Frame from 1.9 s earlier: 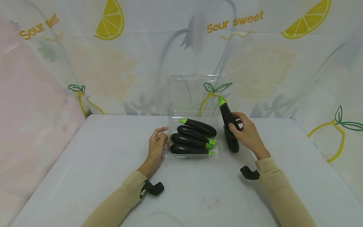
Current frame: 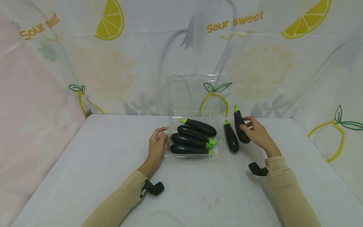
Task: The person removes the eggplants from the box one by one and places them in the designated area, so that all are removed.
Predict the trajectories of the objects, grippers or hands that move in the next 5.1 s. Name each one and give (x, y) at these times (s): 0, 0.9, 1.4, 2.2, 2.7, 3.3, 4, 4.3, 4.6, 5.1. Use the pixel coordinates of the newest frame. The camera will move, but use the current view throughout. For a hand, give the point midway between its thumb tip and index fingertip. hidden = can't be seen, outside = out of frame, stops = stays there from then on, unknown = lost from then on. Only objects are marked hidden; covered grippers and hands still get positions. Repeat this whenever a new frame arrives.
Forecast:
dark purple eggplant with green stem: (241, 126) (241, 132) stops
right hand: (239, 121) (239, 127) (238, 129) (238, 128) (238, 128) (239, 126) (234, 121) (229, 123) (223, 125) (213, 128)

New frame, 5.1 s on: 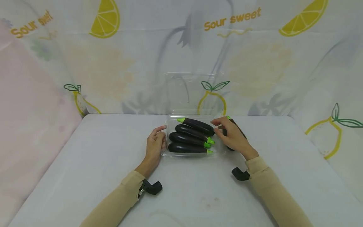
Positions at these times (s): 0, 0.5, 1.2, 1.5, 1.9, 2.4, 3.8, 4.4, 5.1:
dark purple eggplant with green stem: (197, 125) (197, 125) (197, 125) (197, 126) (197, 125) (197, 126) (201, 119) (204, 119) (213, 116)
right hand: (211, 127) (203, 128) (198, 127) (198, 127) (198, 128) (197, 127) (200, 122) (203, 122) (211, 118)

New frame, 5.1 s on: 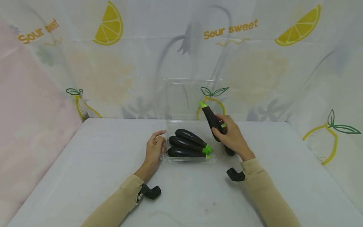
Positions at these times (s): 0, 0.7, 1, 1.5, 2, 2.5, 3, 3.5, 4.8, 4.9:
dark purple eggplant with green stem: (212, 121) (219, 120) (222, 118) (227, 118) (230, 119) (237, 123) (240, 126) (242, 128) (242, 134) (242, 134)
right hand: (211, 123) (217, 121) (220, 120) (226, 118) (230, 119) (236, 119) (238, 121) (240, 123) (241, 129) (240, 130)

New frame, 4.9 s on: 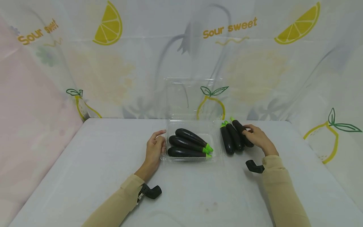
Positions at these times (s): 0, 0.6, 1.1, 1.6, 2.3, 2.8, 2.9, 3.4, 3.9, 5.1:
right hand: (240, 129) (240, 131) (241, 130) (242, 128) (245, 123) (240, 117) (238, 117) (228, 119) (218, 122) (195, 133)

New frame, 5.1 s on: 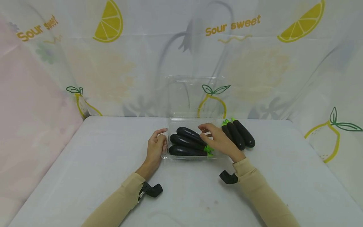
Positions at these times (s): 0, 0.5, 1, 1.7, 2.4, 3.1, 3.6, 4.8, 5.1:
dark purple eggplant with green stem: (193, 136) (193, 136) (193, 136) (193, 136) (193, 136) (194, 132) (196, 128) (211, 119) (213, 118)
right hand: (197, 132) (194, 134) (193, 135) (192, 136) (193, 136) (194, 133) (197, 129) (211, 120) (214, 119)

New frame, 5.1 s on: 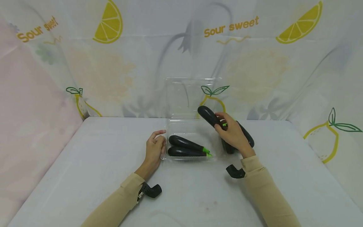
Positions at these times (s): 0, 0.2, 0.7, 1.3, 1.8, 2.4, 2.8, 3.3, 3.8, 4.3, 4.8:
dark purple eggplant with green stem: (212, 119) (214, 118) (223, 114) (237, 115) (245, 117) (251, 122) (252, 125) (253, 128) (251, 130) stops
right hand: (213, 119) (215, 119) (224, 115) (239, 114) (247, 115) (252, 120) (253, 123) (254, 127) (253, 128) stops

